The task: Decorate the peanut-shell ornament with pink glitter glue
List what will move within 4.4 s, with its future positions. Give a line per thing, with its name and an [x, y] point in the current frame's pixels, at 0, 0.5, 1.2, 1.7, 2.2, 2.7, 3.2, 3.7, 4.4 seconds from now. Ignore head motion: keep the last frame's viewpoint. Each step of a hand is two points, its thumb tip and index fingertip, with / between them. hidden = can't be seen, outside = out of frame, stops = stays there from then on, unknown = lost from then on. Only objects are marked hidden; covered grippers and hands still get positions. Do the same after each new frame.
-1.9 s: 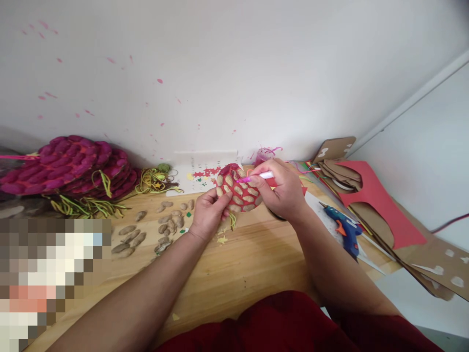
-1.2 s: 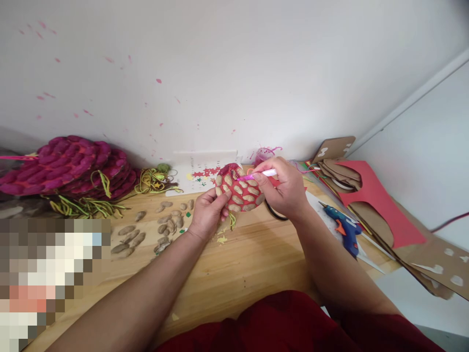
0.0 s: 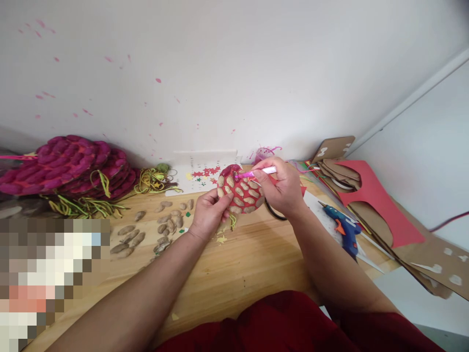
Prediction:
right hand: [256, 170]/[256, 172] [260, 169]/[260, 170] [259, 170]/[259, 170] [259, 171]/[259, 172] [262, 166]/[263, 168] [262, 167]/[263, 169] [263, 168]/[264, 170] [247, 180]/[248, 182] [260, 170]/[259, 172]

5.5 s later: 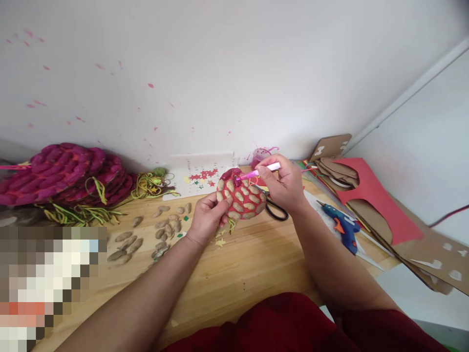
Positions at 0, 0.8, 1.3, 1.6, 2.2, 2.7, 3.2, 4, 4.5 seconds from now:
pink and white glitter glue brush: [260, 171] [260, 170] [263, 169] [264, 168] [265, 168] [267, 168] [267, 168] [266, 167] [271, 165]
right hand: [260, 166]/[260, 169] [261, 166]/[261, 168] [263, 165]/[263, 167] [264, 163]/[264, 166] [265, 162]/[265, 166] [266, 161]/[265, 166] [267, 162]/[267, 166] [266, 162]/[266, 166] [273, 158]/[272, 163]

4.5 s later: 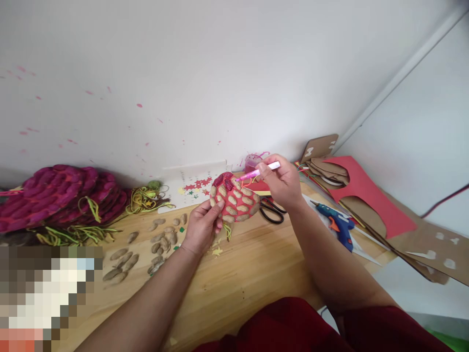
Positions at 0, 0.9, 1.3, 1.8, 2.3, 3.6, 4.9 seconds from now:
pink and white glitter glue brush: [260, 171] [261, 154] [262, 154] [269, 168] [257, 184] [253, 188] [257, 184]
right hand: [261, 164]/[261, 168] [255, 153]/[258, 156] [258, 152]/[260, 155] [271, 159]/[271, 164] [256, 180]/[257, 183] [251, 185]/[251, 189] [254, 183]/[255, 185]

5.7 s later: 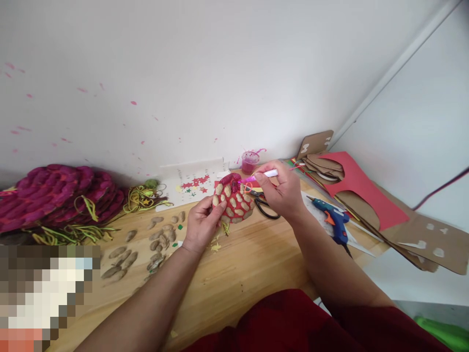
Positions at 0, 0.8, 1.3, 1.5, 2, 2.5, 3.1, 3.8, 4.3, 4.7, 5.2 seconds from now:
pink and white glitter glue brush: [259, 177] [260, 177] [268, 170] [266, 171] [269, 171] [270, 170] [268, 170] [270, 170] [261, 177] [266, 175] [258, 182]
right hand: [258, 173]/[259, 175] [258, 174]/[259, 176] [268, 164]/[268, 170] [267, 165]/[267, 170] [268, 165]/[268, 171] [269, 164]/[270, 170] [271, 162]/[270, 168] [273, 161]/[271, 170] [261, 172]/[262, 175] [264, 171]/[266, 176] [256, 177]/[258, 180]

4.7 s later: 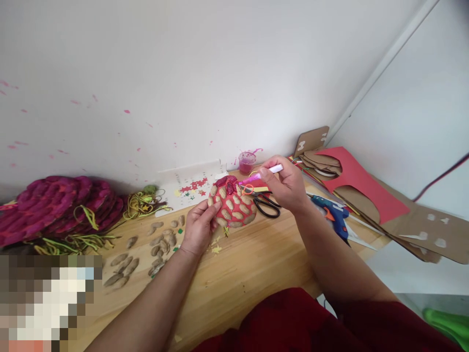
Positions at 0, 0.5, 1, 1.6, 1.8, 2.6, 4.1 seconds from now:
pink and white glitter glue brush: [262, 175] [254, 182] [255, 179] [257, 177] [256, 176] [255, 178] [263, 175]
left hand: [222, 203]/[217, 211] [221, 204]/[218, 211] [222, 204]/[217, 214] [221, 204]/[217, 214] [221, 204]/[217, 213] [221, 204]/[217, 212] [215, 206]/[206, 218]
right hand: [259, 171]/[261, 175] [251, 177]/[254, 180] [252, 175]/[254, 178] [255, 173]/[257, 176] [255, 172]/[257, 175] [255, 173]/[257, 176] [266, 163]/[266, 170]

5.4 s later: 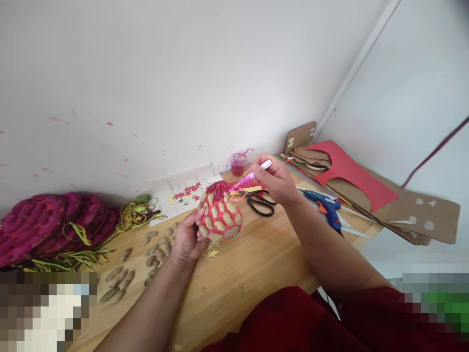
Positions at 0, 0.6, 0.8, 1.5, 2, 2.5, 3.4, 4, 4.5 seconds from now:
pink and white glitter glue brush: [252, 175] [253, 175] [252, 175] [251, 175] [251, 175] [243, 185] [236, 192] stops
right hand: [253, 164]/[254, 173] [254, 164]/[255, 172] [252, 166]/[255, 173] [249, 168]/[252, 174] [248, 169]/[251, 175] [239, 181]/[244, 184] [231, 192]/[235, 194] stops

